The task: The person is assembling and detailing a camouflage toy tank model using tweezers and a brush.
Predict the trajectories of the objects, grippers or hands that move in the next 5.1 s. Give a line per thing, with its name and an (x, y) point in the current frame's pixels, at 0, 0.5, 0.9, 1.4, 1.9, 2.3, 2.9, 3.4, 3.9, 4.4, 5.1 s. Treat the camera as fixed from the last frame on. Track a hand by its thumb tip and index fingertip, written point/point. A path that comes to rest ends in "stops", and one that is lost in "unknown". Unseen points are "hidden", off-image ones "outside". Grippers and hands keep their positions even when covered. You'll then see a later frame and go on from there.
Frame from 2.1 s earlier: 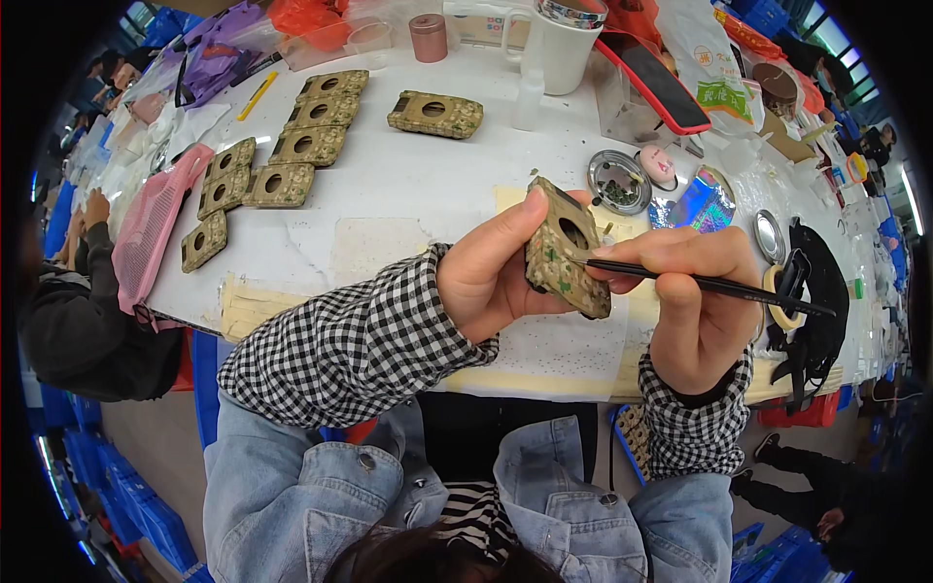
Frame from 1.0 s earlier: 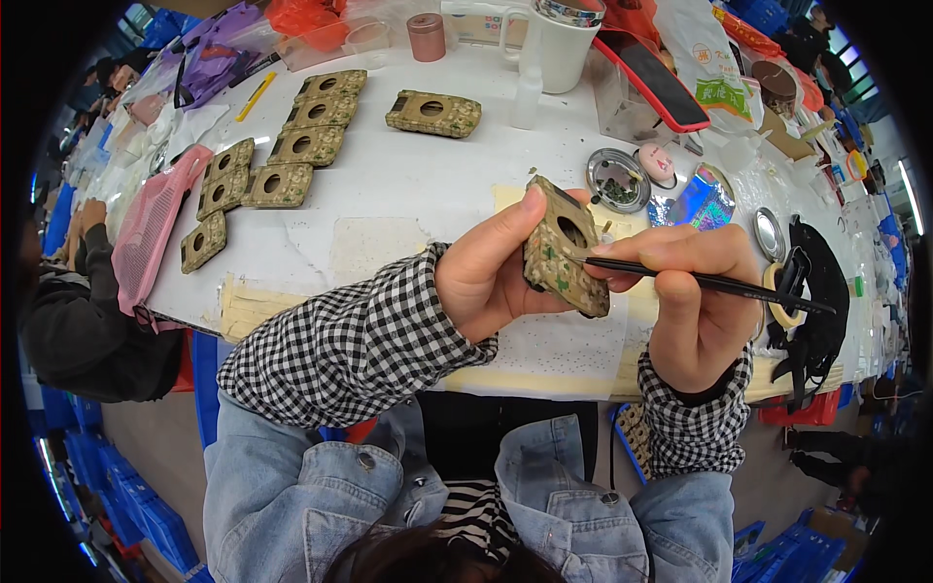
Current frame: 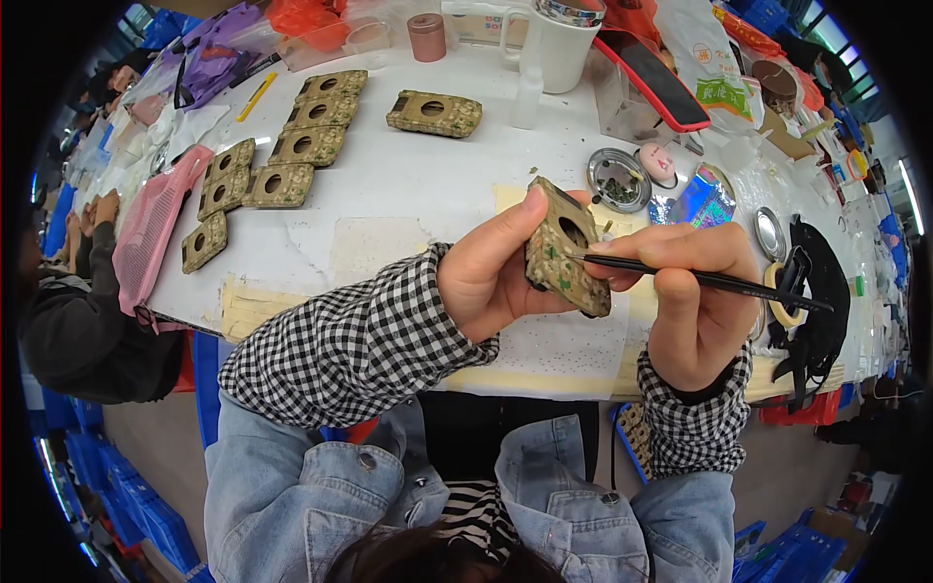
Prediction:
camouflage toy tank hull: (566, 248) (534, 210) (522, 205) (546, 228) (549, 232) (549, 233) (524, 194) (526, 198) (528, 202) (530, 203) hidden
black tweezers: (706, 280) (739, 273) (644, 254) (701, 267) (674, 264) (672, 265) (675, 269) (695, 325) (681, 307) stops
small wooden-handled glue applicator: (608, 227) (608, 227) (609, 226) (627, 232) (616, 230) (615, 229) (637, 224) (611, 243) stops
left hand: (523, 182)/(590, 203) (485, 161)/(552, 172) (481, 166)/(544, 168) (507, 181)/(564, 188) (511, 184)/(565, 192) (510, 184)/(564, 193) (475, 157)/(535, 159) (476, 158)/(541, 168) (481, 161)/(546, 173) (480, 160)/(547, 173) unknown
right hand: (648, 271)/(637, 250) (711, 231)/(706, 220) (614, 234)/(626, 220) (650, 236)/(659, 220) (633, 223)/(628, 220) (631, 223)/(626, 220) (646, 228)/(659, 225) (674, 299)/(685, 260) (661, 305)/(657, 305) stops

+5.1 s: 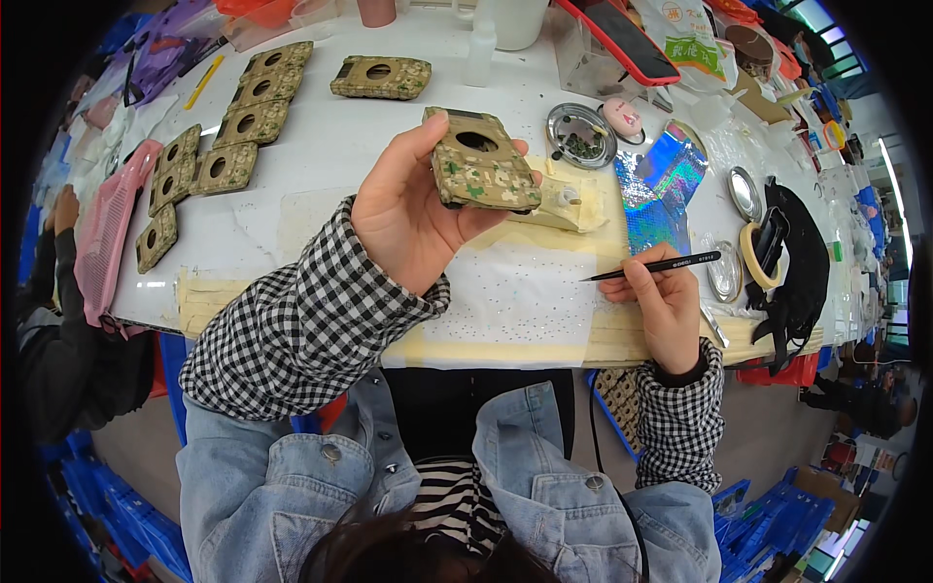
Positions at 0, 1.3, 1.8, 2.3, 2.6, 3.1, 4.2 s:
black tweezers: (653, 267) (682, 203) (654, 199) (650, 197) (653, 198) (654, 200) (668, 180)
right hand: (633, 262)/(627, 267) (680, 181)/(654, 190) (649, 182)/(620, 188) (642, 179)/(614, 185) (643, 181)/(618, 187) (646, 180)/(618, 185) (638, 164)/(629, 156)

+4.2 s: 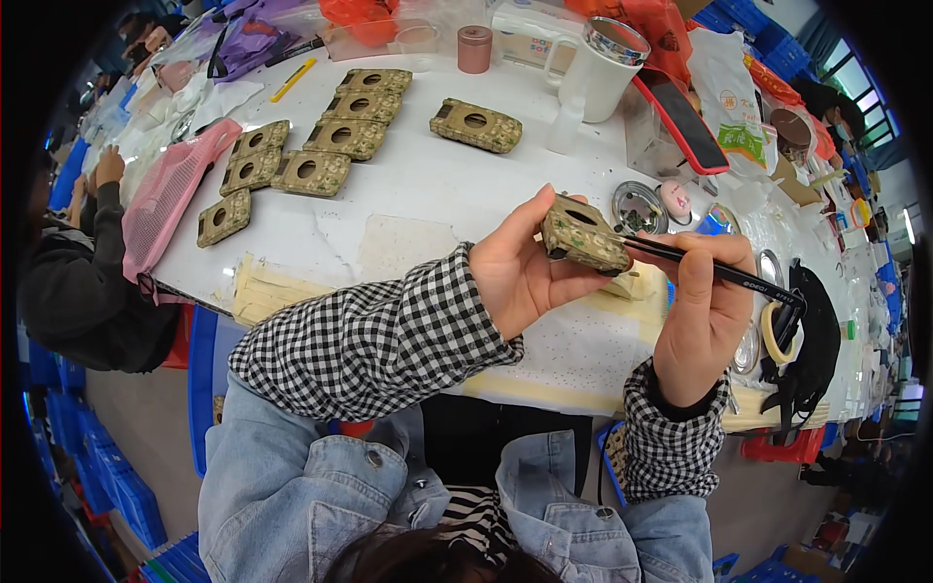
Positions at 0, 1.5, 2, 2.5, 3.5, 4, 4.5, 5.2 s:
camouflage toy tank hull: (586, 235) (580, 237) (602, 259) (566, 206) (563, 215) stops
black tweezers: (711, 268) (744, 302) (769, 320) (738, 296) (675, 287) stops
left hand: (540, 186)/(595, 208) (557, 186)/(606, 194) (592, 232)/(639, 188) (523, 166)/(577, 175) (512, 171)/(570, 184) (513, 170)/(573, 186) (515, 171)/(574, 188) (517, 172)/(578, 195)
right hand: (692, 253)/(685, 245) (741, 310)/(743, 266) (781, 333)/(771, 283) (734, 269)/(722, 257) (641, 279)/(653, 257) (642, 279)/(651, 264) stops

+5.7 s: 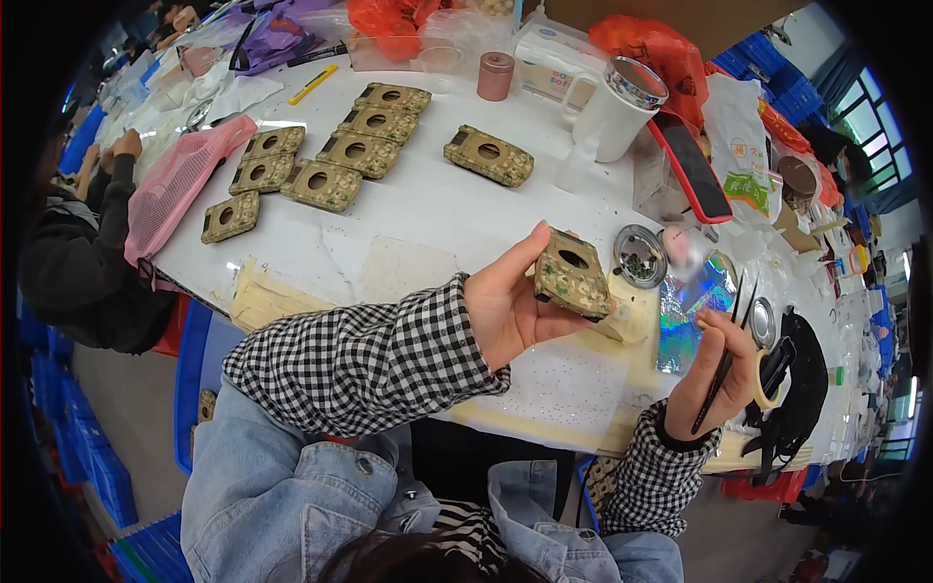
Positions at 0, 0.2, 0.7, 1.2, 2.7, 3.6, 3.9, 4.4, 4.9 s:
camouflage toy tank hull: (571, 273) (564, 267) (563, 270) (564, 271) (578, 304) (579, 304) (570, 289) (563, 277) (553, 271)
black tweezers: (727, 351) (706, 343) (670, 336) (661, 335) (693, 337) (697, 340) (685, 333) (692, 397) (667, 437)
small wooden-handled glue applicator: (700, 322) (672, 314) (636, 302) (630, 303) (652, 320) (660, 319) (659, 297) (633, 304) (633, 304)
left hand: (532, 222)/(583, 246) (523, 219)/(574, 238) (524, 219)/(571, 243) (523, 223)/(576, 244) (546, 248)/(590, 269) (548, 249)/(591, 270) (537, 236)/(580, 256) (530, 228)/(578, 249) (528, 228)/(576, 245)
right hand: (707, 327)/(706, 316) (686, 316)/(689, 310) (648, 312)/(657, 307) (637, 314)/(648, 310) (669, 318)/(663, 312) (679, 316)/(672, 311) (666, 306)/(672, 305) (679, 387)/(697, 348) (654, 423)/(644, 413)

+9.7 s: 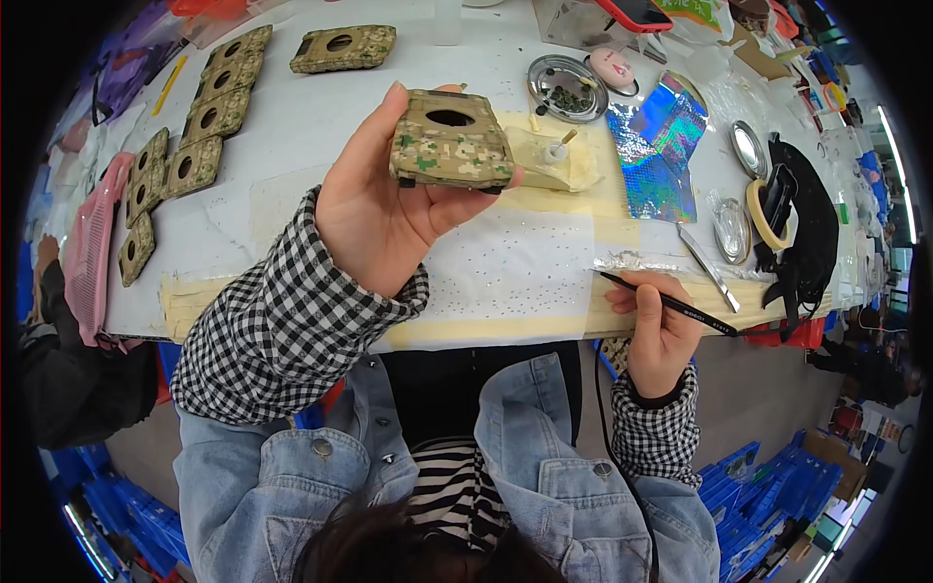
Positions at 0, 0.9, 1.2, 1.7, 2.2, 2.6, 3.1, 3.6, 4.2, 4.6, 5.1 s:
camouflage toy tank hull: hidden (453, 138) (462, 147) (470, 149) (475, 151) (476, 151) (478, 151) (479, 151) (479, 152) (479, 152) hidden
black tweezers: (668, 302) (671, 299) (710, 261) (671, 133) (662, 146) (665, 153) (661, 149) (661, 148) stops
right hand: (642, 287)/(629, 276) (650, 285)/(632, 277) (697, 250)/(666, 239) (627, 125)/(581, 116) (603, 140)/(568, 128) (592, 149)/(566, 131) (600, 149)/(569, 126) (603, 146)/(568, 124) (614, 141)/(573, 128) (611, 142)/(570, 124) (607, 145)/(568, 125)

